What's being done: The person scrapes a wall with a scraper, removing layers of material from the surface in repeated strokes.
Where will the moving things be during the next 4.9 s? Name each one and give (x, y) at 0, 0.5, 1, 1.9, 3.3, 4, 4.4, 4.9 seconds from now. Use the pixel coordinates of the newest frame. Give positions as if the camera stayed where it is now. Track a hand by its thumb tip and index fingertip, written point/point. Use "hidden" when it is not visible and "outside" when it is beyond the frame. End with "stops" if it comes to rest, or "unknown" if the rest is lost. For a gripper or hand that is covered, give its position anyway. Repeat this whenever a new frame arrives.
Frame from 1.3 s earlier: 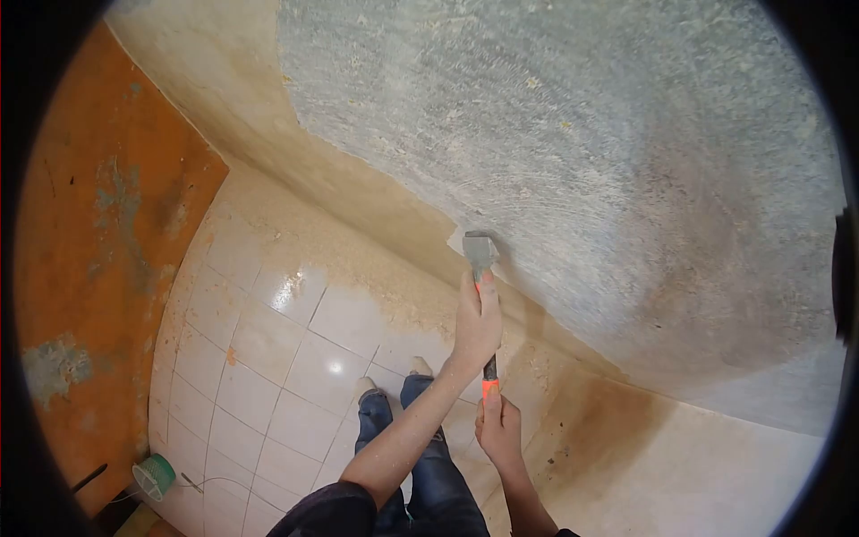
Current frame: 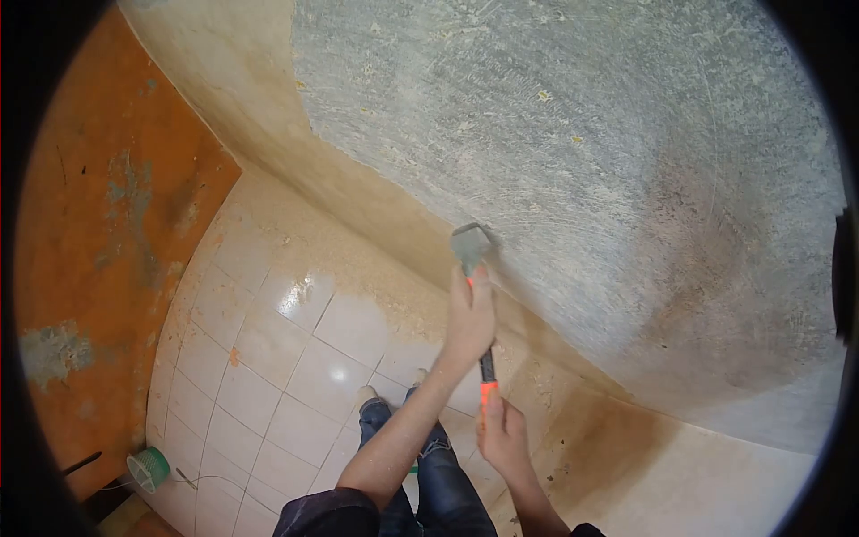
long scraper with orange and black handle: (483, 336) (493, 348) (479, 335) (460, 330) (457, 322) (463, 327) (439, 307) (444, 317)
left hand: (482, 270)/(484, 274) (491, 274)/(492, 283) (477, 265)/(480, 284) (460, 255)/(463, 277) (460, 258)/(463, 273) (457, 248)/(463, 265) (433, 232)/(442, 250) (447, 242)/(453, 264)
right hand: (496, 397)/(485, 427) (494, 409)/(481, 436) (492, 392)/(477, 424) (464, 385)/(448, 415) (467, 388)/(455, 419) (470, 388)/(458, 424) (455, 375)/(441, 413) (448, 382)/(434, 417)

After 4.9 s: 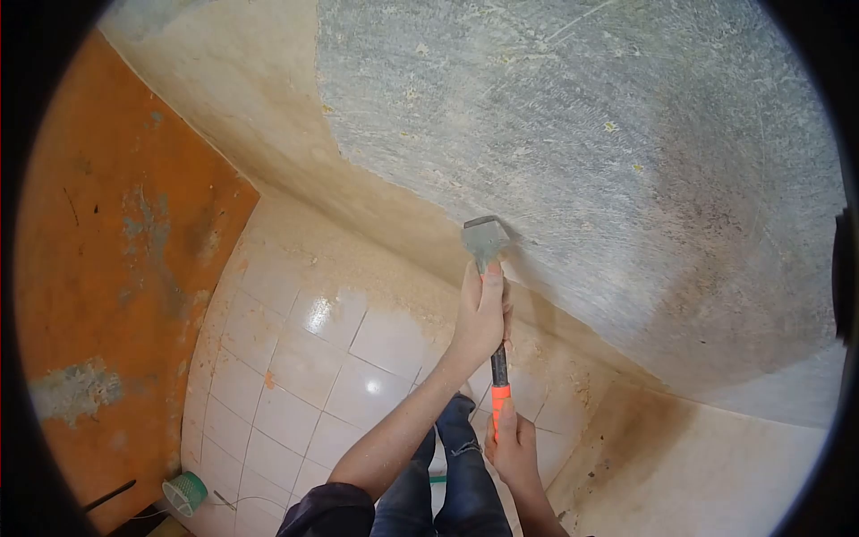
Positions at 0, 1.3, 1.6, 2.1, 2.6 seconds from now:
long scraper with orange and black handle: (497, 336) (471, 324) (454, 320) (474, 325) (470, 310)
left hand: (497, 262)/(501, 282) (466, 246)/(478, 266) (451, 246)/(461, 266) (469, 254)/(480, 271) (457, 238)/(469, 252)
right hand: (503, 398)/(491, 433) (480, 396)/(466, 428) (462, 389)/(447, 420) (490, 393)/(477, 426) (490, 377)/(482, 413)

